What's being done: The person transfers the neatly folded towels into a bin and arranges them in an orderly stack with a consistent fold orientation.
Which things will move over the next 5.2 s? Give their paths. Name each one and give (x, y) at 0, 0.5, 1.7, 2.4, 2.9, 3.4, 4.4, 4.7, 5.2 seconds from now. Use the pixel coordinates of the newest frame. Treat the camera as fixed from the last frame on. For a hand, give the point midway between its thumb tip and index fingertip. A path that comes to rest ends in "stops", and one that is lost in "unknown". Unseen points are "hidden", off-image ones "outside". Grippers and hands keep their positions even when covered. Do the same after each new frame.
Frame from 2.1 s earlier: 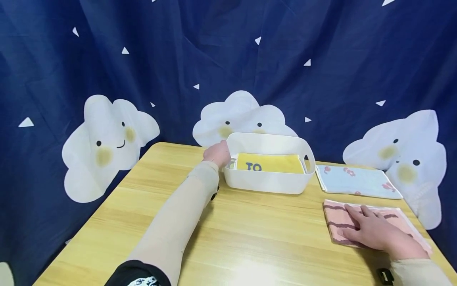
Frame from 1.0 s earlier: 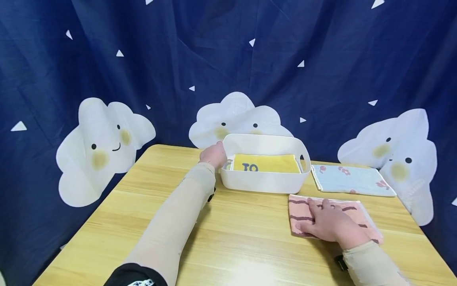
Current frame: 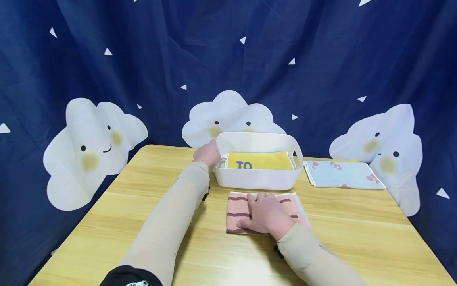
pink wavy-striped towel: (265, 213) (257, 215) (259, 215) (259, 209) (261, 196) (262, 187) (258, 152) stops
left hand: (214, 149) (214, 148) (224, 214) (222, 205) (225, 187) (223, 178) (225, 145) stops
right hand: (243, 210) (238, 210) (289, 212) (290, 203) (292, 190) (296, 179) (289, 147) stops

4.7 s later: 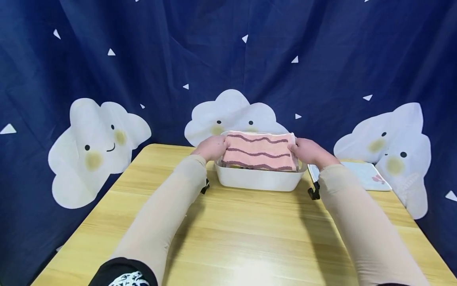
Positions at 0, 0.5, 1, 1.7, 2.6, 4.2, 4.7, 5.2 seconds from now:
pink wavy-striped towel: (258, 151) (259, 150) (258, 160) stops
light blue floral towel: (355, 175) (355, 175) (355, 175) (355, 175) (355, 175) (344, 182) (342, 194) (340, 204)
left hand: (227, 144) (228, 143) (227, 147) (219, 142) (216, 145) unknown
right hand: (289, 145) (288, 145) (290, 150) (290, 148) (324, 161) (208, 147) unknown

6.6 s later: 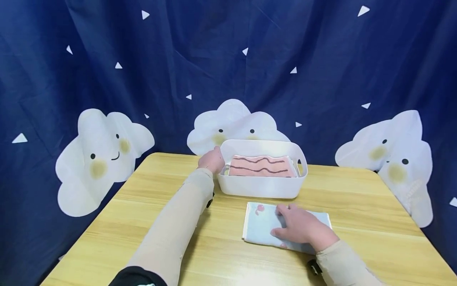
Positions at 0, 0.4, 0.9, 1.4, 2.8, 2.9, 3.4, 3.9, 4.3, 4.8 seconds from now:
light blue floral towel: (287, 227) (273, 226) (264, 224) (265, 224) (265, 224) (265, 224) (265, 225) (265, 224) (266, 215) (263, 205)
left hand: (217, 153) (217, 153) (217, 153) (213, 161) (228, 214) (228, 215) (226, 222) (228, 219) (231, 208) (228, 197)
right hand: (274, 226) (259, 226) (252, 223) (270, 214) (302, 219) (302, 221) (300, 226) (301, 221) (297, 211) (298, 203)

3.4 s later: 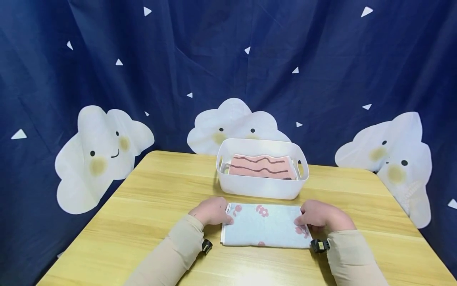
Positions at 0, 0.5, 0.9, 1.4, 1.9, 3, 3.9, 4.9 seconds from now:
light blue floral towel: (265, 225) (266, 223) (266, 214) (264, 205) (263, 198) (262, 164) (263, 159) (262, 165)
left hand: (226, 221) (228, 218) (231, 207) (229, 196) (227, 190) (230, 154) stops
right hand: (300, 226) (301, 221) (297, 211) (298, 203) (297, 196) (298, 164) (295, 158) (295, 157)

